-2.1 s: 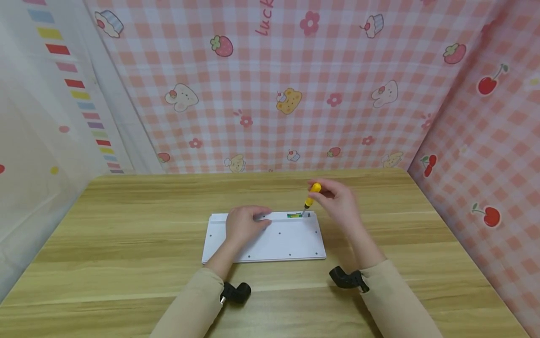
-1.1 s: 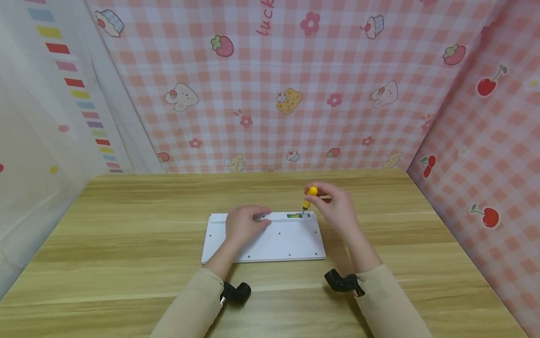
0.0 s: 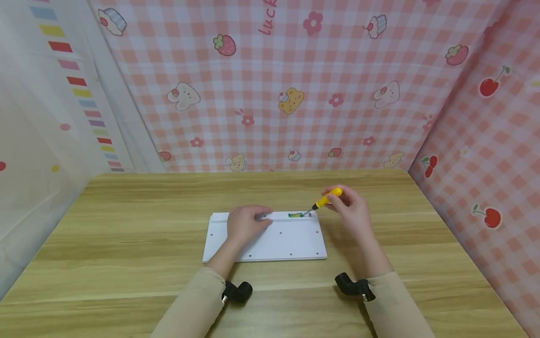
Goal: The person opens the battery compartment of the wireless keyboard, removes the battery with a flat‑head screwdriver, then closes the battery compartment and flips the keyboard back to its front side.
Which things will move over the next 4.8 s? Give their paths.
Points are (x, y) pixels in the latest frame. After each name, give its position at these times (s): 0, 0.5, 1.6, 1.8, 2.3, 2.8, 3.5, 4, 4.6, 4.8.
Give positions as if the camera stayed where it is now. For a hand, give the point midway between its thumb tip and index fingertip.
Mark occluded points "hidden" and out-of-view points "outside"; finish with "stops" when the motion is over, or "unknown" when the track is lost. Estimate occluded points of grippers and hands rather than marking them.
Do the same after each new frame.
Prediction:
right hand: (323, 192) (331, 191) (335, 192) (335, 192) (323, 193) (336, 190) stops

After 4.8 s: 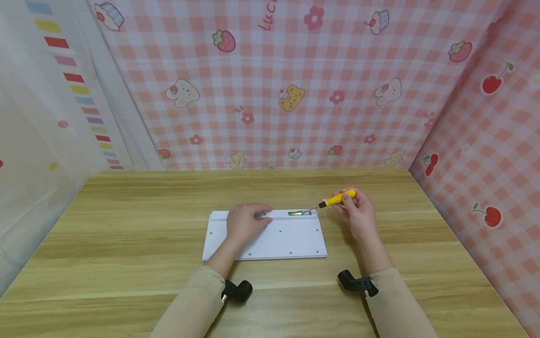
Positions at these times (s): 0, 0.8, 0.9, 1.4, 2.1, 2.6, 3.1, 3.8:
yellow-handled screwdriver: (333, 200) (333, 200) (333, 200) (333, 200) (330, 199) (332, 198) (337, 196) (361, 206)
right hand: (337, 191) (337, 191) (337, 191) (337, 191) (333, 189) (336, 188) (341, 190) (367, 201)

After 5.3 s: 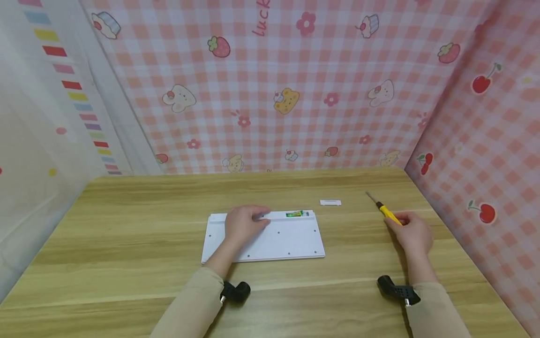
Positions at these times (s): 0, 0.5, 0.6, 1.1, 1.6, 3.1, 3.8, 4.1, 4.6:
yellow-handled screwdriver: (386, 211) (383, 211) (332, 230) stops
green battery: (294, 214) (294, 214) (294, 214) (294, 214) (294, 214) (298, 214) (303, 198) (297, 197) (286, 198)
right hand: (384, 215) (385, 214) (386, 211) (352, 200) (307, 208) (299, 209) (304, 196) (299, 194) (288, 194)

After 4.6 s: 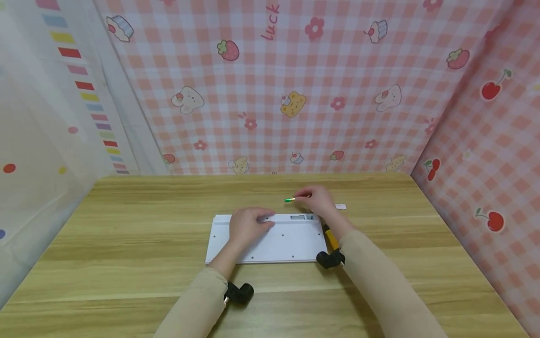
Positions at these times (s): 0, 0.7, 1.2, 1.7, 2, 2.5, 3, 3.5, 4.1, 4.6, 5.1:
yellow-handled screwdriver: (330, 236) (330, 236) (330, 236) (330, 236) (333, 240) (338, 241) (380, 227) (394, 225) stops
right hand: (293, 197) (290, 201) (299, 196) (319, 216) (323, 227) (329, 231) (371, 217) (385, 218) (384, 218) (368, 204) (340, 206)

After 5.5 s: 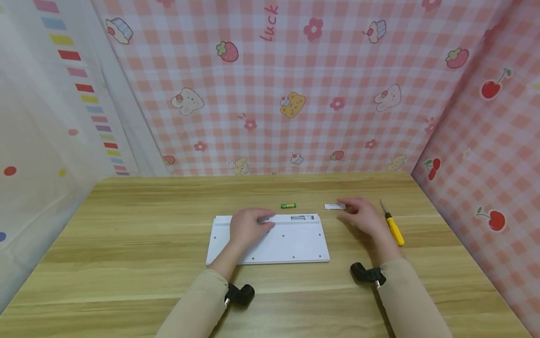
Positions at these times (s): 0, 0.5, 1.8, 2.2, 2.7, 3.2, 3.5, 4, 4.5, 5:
white battery cover: (335, 207) (335, 207) (324, 209) (306, 214) (300, 217) stops
right hand: (333, 205) (335, 205) (324, 207) (307, 211) (301, 212) (301, 212) (300, 212) (300, 217) (300, 216) (304, 215)

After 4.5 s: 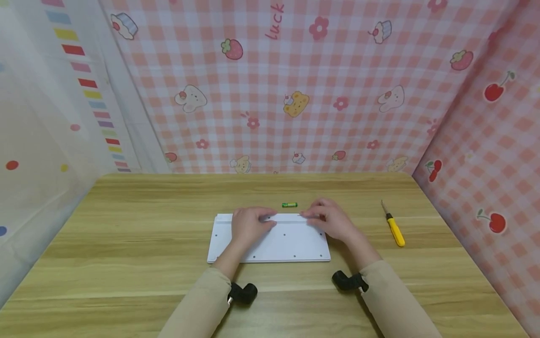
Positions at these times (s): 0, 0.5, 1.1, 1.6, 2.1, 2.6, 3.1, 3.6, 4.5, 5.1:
white wireless keyboard: (269, 238) (269, 238) (269, 238) (269, 238) (269, 238) (270, 232) (280, 221) (284, 205) (282, 200) (282, 192)
left hand: (274, 214) (275, 214) (302, 233) (313, 235) (318, 235) (323, 225) (326, 203) (319, 180) (289, 159) (272, 153)
right hand: (301, 216) (306, 215) (317, 216) (325, 223) (329, 225) (336, 212) (331, 212) (322, 213) (310, 215) (304, 218)

